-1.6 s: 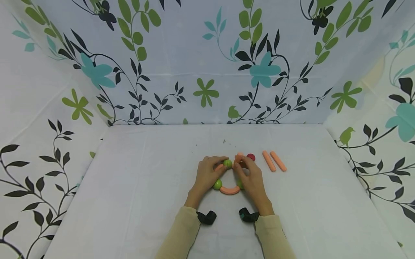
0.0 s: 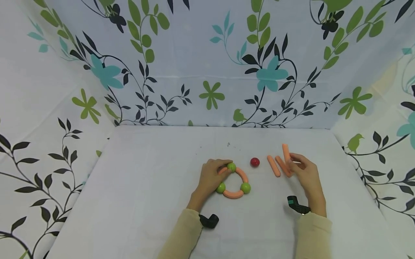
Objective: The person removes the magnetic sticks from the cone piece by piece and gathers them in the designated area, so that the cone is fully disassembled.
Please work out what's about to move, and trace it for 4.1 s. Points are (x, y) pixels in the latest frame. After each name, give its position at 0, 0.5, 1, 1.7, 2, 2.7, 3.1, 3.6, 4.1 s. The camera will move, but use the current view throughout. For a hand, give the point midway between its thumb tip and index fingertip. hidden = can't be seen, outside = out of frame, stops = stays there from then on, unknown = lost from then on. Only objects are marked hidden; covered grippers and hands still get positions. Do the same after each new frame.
straight peach magnetic stick: (286, 153) (293, 159) (288, 162) stops
green magnetic ball: (221, 188) (221, 188) (221, 188) (221, 188) (222, 189) (226, 193) stops
curved peach magnetic stick: (223, 171) (223, 171) (223, 171) (222, 171) (222, 171) (221, 183) stops
right hand: (284, 157) (291, 162) (288, 164) (289, 163) (289, 159) (255, 159) (236, 166) (231, 170) (231, 170)

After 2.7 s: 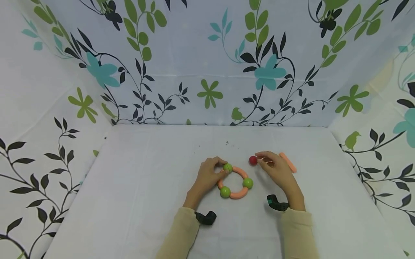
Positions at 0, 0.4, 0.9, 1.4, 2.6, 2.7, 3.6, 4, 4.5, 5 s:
green magnetic ball: (248, 183) (247, 184) hidden hidden hidden hidden (245, 186) (245, 190) stops
curved peach magnetic stick: (240, 171) (240, 171) (238, 170) (237, 169) (235, 169) (235, 170) (241, 169) (246, 172) (248, 174) (248, 176)
curved peach magnetic stick: (220, 182) (220, 183) (220, 183) (220, 183) (220, 184) (220, 184) (219, 171) stops
left hand: (224, 167) (225, 167) (225, 167) (225, 166) (226, 167) (226, 167) (225, 164) (227, 169) (229, 180) (233, 189)
right hand: (253, 158) (234, 164) (230, 168) (229, 168) (227, 168) (227, 168) (234, 166) (240, 169) (241, 172) (242, 174)

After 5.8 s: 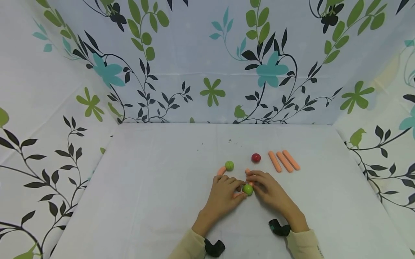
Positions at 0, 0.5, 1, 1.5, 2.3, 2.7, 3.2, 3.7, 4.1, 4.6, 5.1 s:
green magnetic ball: (230, 165) (230, 165) (230, 165) (230, 165) (230, 165) (230, 165) (228, 165) (226, 163) (225, 163) (219, 161) (213, 159)
green magnetic ball: (248, 189) (248, 189) (247, 189) (248, 189) (248, 190) (248, 189) (246, 189) (243, 185) (242, 183) (237, 178) (231, 173)
curved peach magnetic stick: (250, 176) (254, 179) (255, 181) (263, 174) (272, 177) (283, 176) (286, 174) stops
curved peach magnetic stick: (238, 196) (237, 194) (238, 194) (237, 194) (237, 195) (237, 195) (235, 194) (232, 192) (231, 190) (227, 187) (223, 183)
curved peach magnetic stick: (221, 172) (221, 172) (221, 172) (221, 172) (221, 172) (221, 172) (220, 171) (218, 169) (217, 168) (211, 167) (206, 166)
left hand: (242, 190) (243, 189) (243, 189) (243, 189) (243, 189) (241, 189) (237, 191) (233, 191) (233, 189) (229, 185) (224, 181)
right hand: (246, 183) (247, 184) (248, 183) (256, 181) (272, 178) (283, 177) (287, 175) (286, 174) (268, 174) (237, 177) (228, 174)

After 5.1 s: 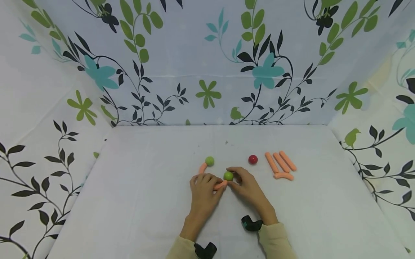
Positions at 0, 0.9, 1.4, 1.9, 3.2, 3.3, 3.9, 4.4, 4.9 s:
green magnetic ball: (209, 161) (210, 161) (210, 161) (210, 161) (217, 164) (217, 163) (217, 163) (216, 164) (223, 175)
green magnetic ball: (228, 176) (230, 174) (239, 169) (243, 166) stops
green magnetic ball: hidden hidden hidden hidden (207, 181) (207, 181) (205, 182) (205, 183) (207, 195)
curved peach magnetic stick: (220, 186) (220, 185) (220, 185) (220, 186) (216, 192) (216, 192) (214, 192) (216, 193) (217, 207)
curved peach magnetic stick: (202, 169) (203, 169) (203, 169) (203, 169) (207, 168) (207, 167) (207, 169) (207, 169) (212, 180)
left hand: (222, 184) (221, 183) (222, 183) (222, 184) (219, 192) (218, 191) (201, 170) (203, 174) (204, 182)
right hand: (225, 176) (226, 174) (235, 169) (240, 167) (237, 166) (234, 167) (225, 172) (223, 174) (221, 175)

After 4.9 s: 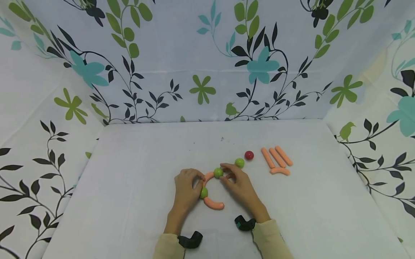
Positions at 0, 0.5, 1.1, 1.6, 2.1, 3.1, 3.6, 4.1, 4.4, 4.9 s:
green magnetic ball: (219, 173) (219, 175) (219, 175) (222, 175) (223, 172) (228, 165) stops
curved peach magnetic stick: (213, 205) (215, 208) (215, 208) (215, 209) (215, 207) (216, 203) (216, 201) (213, 199) (214, 197) (217, 190)
curved peach magnetic stick: (207, 178) (209, 180) (209, 180) (209, 181) (207, 179) (205, 177) (203, 175) stops
left hand: (200, 180) (205, 177) (207, 178) (207, 178) (206, 177) (203, 174) (201, 172) (198, 170) (199, 170) (198, 175)
right hand: (217, 172) (215, 176) (214, 175) (215, 176) (217, 173) (229, 166) (223, 169) (206, 190) (204, 195) (207, 191)

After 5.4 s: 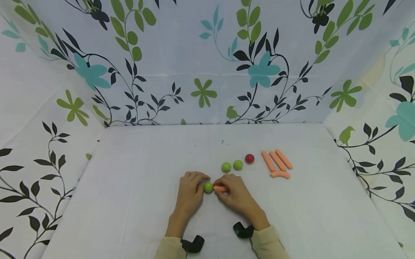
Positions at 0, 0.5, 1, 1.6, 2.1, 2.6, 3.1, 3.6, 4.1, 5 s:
green magnetic ball: (208, 187) (210, 186) (210, 185) (210, 185) (209, 184) (209, 183) (211, 181) (209, 178) (207, 175) (212, 175)
curved peach magnetic stick: (221, 189) (224, 184) (227, 181) (232, 181) (247, 184) (261, 183) (269, 183) (272, 183) (276, 182) (278, 183)
curved peach magnetic stick: (202, 183) (203, 190) (203, 190) (202, 190) (202, 189) (202, 188) (203, 186) (200, 185) (207, 184) (221, 184)
left hand: (202, 180) (210, 184) (210, 183) (210, 182) (209, 183) (209, 182) (210, 179) (207, 177) (204, 173) (207, 173)
right hand: (211, 188) (214, 183) (218, 180) (224, 179) (238, 181) (253, 181) (261, 180) (265, 179) (264, 175) (240, 181)

